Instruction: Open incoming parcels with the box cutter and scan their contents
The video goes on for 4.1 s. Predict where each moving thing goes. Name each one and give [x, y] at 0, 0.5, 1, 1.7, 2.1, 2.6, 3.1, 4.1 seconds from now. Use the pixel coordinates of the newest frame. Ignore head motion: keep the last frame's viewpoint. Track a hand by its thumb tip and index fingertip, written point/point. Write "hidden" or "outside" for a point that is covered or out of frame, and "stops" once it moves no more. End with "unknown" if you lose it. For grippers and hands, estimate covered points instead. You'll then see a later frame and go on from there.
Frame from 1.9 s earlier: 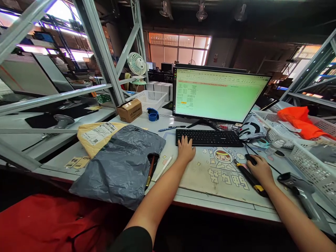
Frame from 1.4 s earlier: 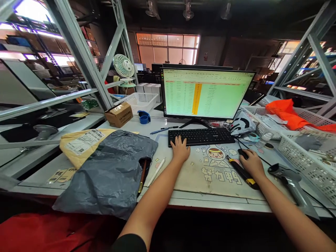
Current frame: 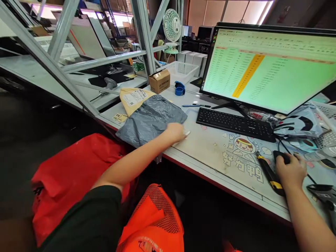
brown and gold pen: hidden hidden [213, 137] [245, 131] [238, 125] [232, 126] [229, 130] [226, 126]
white pen: [185, 134] [184, 133] [217, 128] [224, 127] [220, 124] [219, 125] [224, 127] [223, 127]
left hand: [189, 136]/[183, 131] [179, 140]/[182, 135] [221, 129]/[224, 133] [227, 127]/[231, 131] [219, 117]/[221, 127] [221, 117]/[223, 126] [229, 125]/[225, 126] [229, 125]/[225, 127]
right hand: [279, 157]/[283, 153] [283, 158]/[283, 154] [230, 135]/[222, 134] [252, 128]/[249, 129] [247, 131]/[248, 130] [236, 132]/[235, 136] [234, 131]/[229, 142] [228, 137]/[222, 142]

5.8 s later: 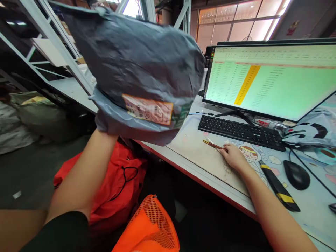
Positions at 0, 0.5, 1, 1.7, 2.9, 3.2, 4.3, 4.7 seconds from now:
gray plastic mailer bag: hidden hidden [168, 130] [169, 141] [200, 155] [199, 155] stops
brown and gold pen: [215, 146] [214, 147] [216, 145] [227, 131] [222, 136] [214, 148] stops
white pen: [214, 144] [213, 145] [215, 143] [226, 129] [217, 137] [214, 145] stops
right hand: [221, 148]/[221, 152] [218, 151]/[221, 153] [221, 149]/[221, 151] [231, 140]/[230, 142] [225, 144]/[225, 147] [218, 153]/[214, 144] [210, 160]/[206, 155] [212, 157]/[209, 153]

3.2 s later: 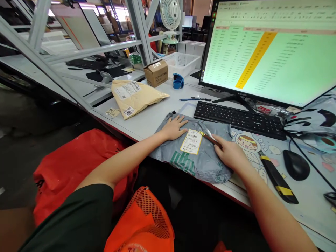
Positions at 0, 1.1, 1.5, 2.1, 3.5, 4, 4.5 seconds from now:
brown and gold pen: [211, 139] [206, 141] [208, 140] [208, 140] [201, 141] stops
white pen: [212, 136] [209, 137] [211, 138] [211, 140] [205, 140] stops
left hand: [187, 129]/[187, 121] [189, 155]/[193, 133] [189, 154]/[193, 133] [189, 154]/[194, 133] [188, 154]/[194, 135] [188, 154]/[192, 141] [186, 160]/[194, 141]
right hand: [215, 145]/[211, 135] [206, 153]/[202, 147] [209, 150]/[206, 145] [209, 151]/[206, 146] [203, 154]/[199, 149] stops

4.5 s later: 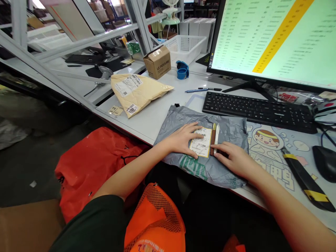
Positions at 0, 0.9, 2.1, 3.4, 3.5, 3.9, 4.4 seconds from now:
left hand: [197, 160]/[204, 138] [197, 159]/[203, 139] [195, 136]/[200, 137] stops

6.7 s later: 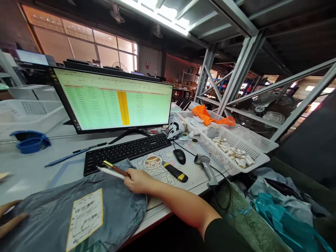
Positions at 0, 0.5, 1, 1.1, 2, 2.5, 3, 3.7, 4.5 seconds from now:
gray plastic mailer bag: [79, 213] [81, 196] [56, 232] [71, 239] [72, 236] [77, 231] [82, 226] [70, 239] [75, 236]
brown and gold pen: [117, 169] [127, 154] [131, 157] [129, 159] [114, 178] [118, 175] [121, 173] [135, 157] [121, 161]
white pen: [112, 173] [121, 158] [124, 161] [123, 164] [108, 185] [113, 182] [116, 177] [131, 158] [115, 165]
right hand: [124, 179]/[124, 180] [130, 167]/[130, 166] [130, 170]/[128, 170] [129, 172]/[129, 172] [121, 189]/[119, 187] [125, 184]/[121, 179] [128, 180]/[123, 177] [136, 156]/[133, 165] [127, 170]/[129, 171]

